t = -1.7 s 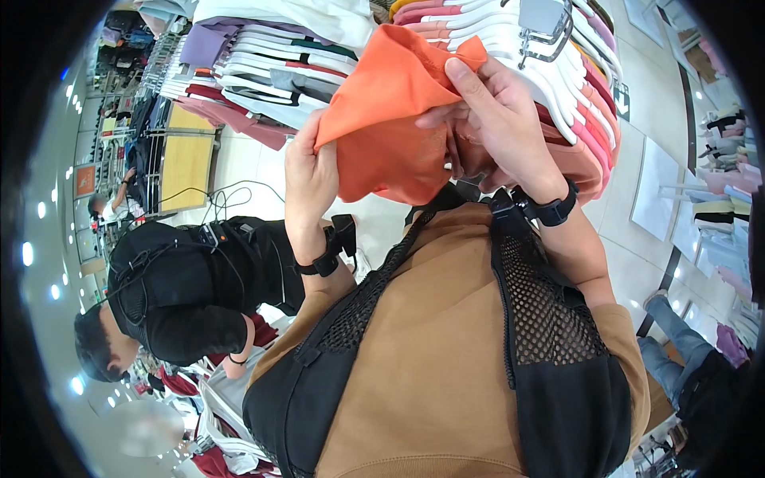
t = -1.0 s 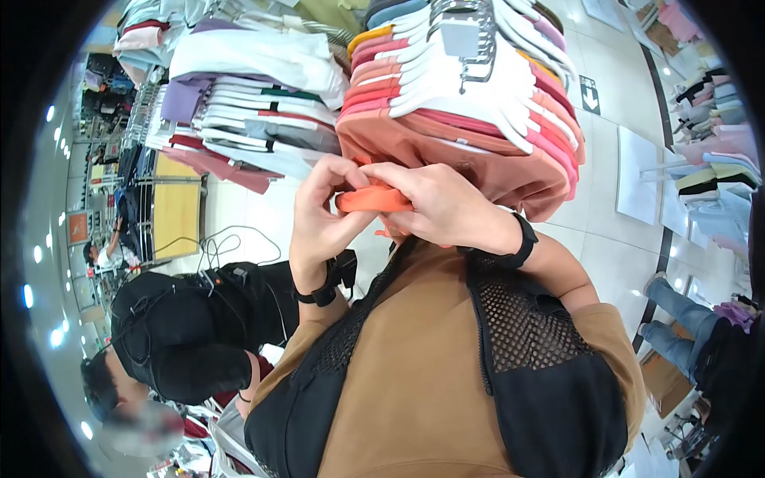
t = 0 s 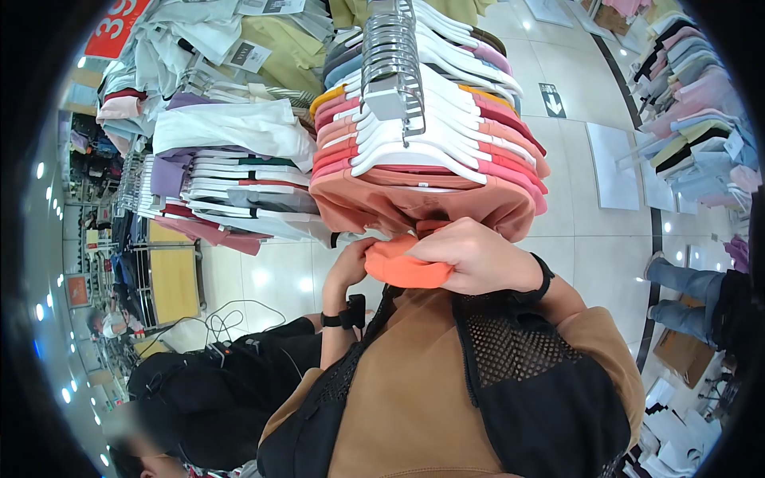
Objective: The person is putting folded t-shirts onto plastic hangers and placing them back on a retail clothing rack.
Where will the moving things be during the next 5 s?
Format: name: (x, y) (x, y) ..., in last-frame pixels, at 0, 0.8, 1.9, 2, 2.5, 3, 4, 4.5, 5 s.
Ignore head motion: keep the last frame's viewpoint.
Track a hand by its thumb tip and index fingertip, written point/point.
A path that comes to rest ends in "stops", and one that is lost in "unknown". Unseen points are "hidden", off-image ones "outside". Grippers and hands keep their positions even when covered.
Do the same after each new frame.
orange t-shirt: (404, 264) (435, 254) (350, 271) (340, 269) (339, 265) (339, 255) (317, 249) (306, 246) (318, 259)
white plastic hanger: hidden hidden hidden hidden (443, 49) (454, 32) (449, 213) (393, 220) (349, 243)
left hand: (382, 254)/(389, 246) (373, 270)/(375, 267) (294, 257)/(291, 252) (295, 255)/(287, 251) (294, 250)/(285, 248) (295, 243)/(282, 237) (284, 233)/(286, 246) (265, 242)/(267, 237) (279, 237)/(278, 226)
right hand: (420, 273)/(405, 263) (458, 250)/(451, 236) (485, 89)/(481, 72) (478, 77)/(479, 63) (472, 76)/(480, 70) (509, 63)/(500, 45) (539, 229)/(525, 204) (484, 232)/(466, 210) (426, 246)/(402, 228)

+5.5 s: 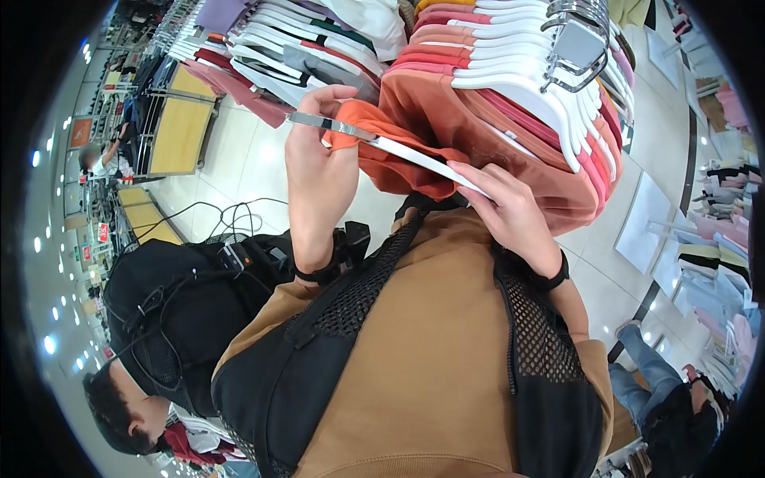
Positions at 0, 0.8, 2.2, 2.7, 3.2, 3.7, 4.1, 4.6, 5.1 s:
orange t-shirt: (392, 155) (390, 178) (369, 172) (445, 168) (440, 162) (463, 181) (454, 180) (454, 177) (448, 179)
white plastic hanger: (404, 152) (432, 157) (401, 141) (436, 153) (475, 175) (492, 163) (476, 155) (496, 170) (513, 182)
left hand: (350, 115)/(352, 96) (385, 161)/(374, 132) (245, 121)/(247, 116) (391, 155)/(395, 131) (386, 135)/(388, 138) (428, 165)/(408, 135) (414, 153)/(386, 132) (387, 128)/(377, 124) (373, 117)/(369, 116)
right hand: (466, 190)/(453, 158) (470, 204)/(457, 177) (497, 196)/(501, 186) (429, 194)/(434, 182) (461, 184)/(499, 165) (493, 174)/(511, 154) (507, 181)/(517, 172) (524, 198)/(523, 180) (544, 215)/(539, 197)

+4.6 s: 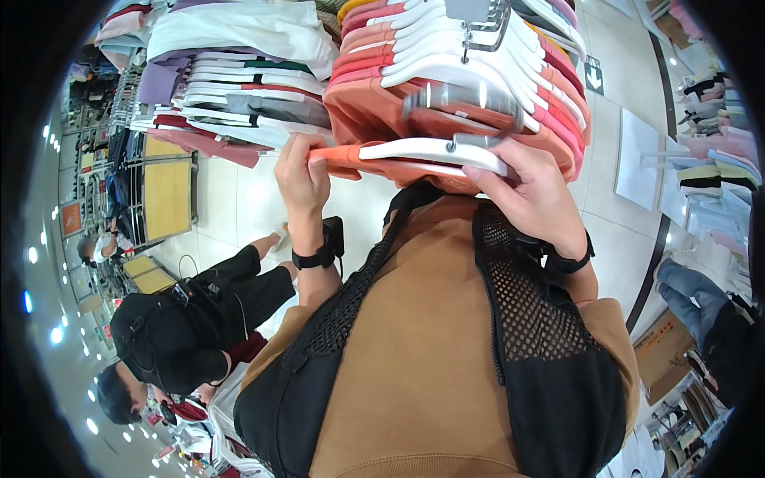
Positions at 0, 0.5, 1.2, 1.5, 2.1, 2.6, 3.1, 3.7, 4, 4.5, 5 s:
orange t-shirt: (400, 171) (395, 174) (421, 174) (427, 184) (425, 184) (416, 178) (453, 184) (458, 185) (472, 182) (488, 167) (484, 149)
white plastic hanger: (440, 151) (461, 157) (492, 202) (503, 223) (498, 224) (506, 198) (463, 134) (474, 174) (484, 166) (493, 154) (493, 133)
left hand: (327, 145)/(323, 142) (312, 138)/(314, 137) (391, 198)/(382, 166) (386, 195)/(381, 182) (368, 173)/(367, 165) (391, 199)/(383, 168) (379, 167)/(368, 155) (403, 151)/(391, 121) (441, 93)/(420, 59) (452, 65)/(435, 37) (450, 60)/(437, 34)
right hand: (472, 169)/(466, 152) (498, 180)/(490, 164) (519, 211)/(508, 182) (521, 228)/(514, 196) (517, 228)/(508, 197) (511, 208)/(510, 181) (527, 187)/(524, 157) (491, 192)/(494, 172) (500, 180)/(506, 157) (514, 171)/(518, 155) (515, 152)/(519, 135)

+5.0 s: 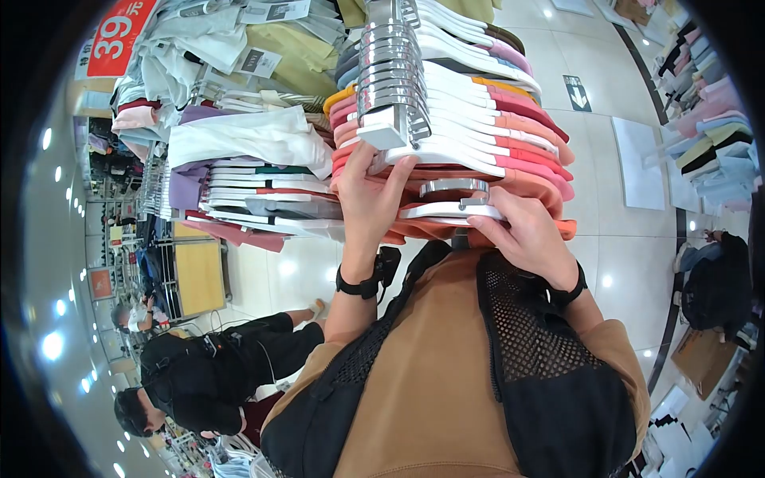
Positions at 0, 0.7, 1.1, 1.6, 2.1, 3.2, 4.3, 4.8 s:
orange t-shirt: (448, 227) (430, 220) (434, 215) (432, 215) (447, 217) (445, 211) (459, 207) (459, 207)
white plastic hanger: (454, 210) (418, 173) (414, 174) (414, 172) (423, 176) stops
left hand: (408, 155)/(392, 134) (388, 174)/(378, 143) (404, 184)/(393, 147) (409, 188)/(390, 144) (365, 200)/(353, 181) (359, 204)/(330, 178) (428, 309)/(417, 286) (378, 260)/(364, 247)
right hand: (474, 222)/(476, 206) (437, 183)/(447, 167) (430, 184)/(441, 166) (434, 191)/(443, 174) (520, 210)/(517, 191) (487, 205)/(496, 152) (539, 289)/(549, 256) (467, 284)/(459, 268)

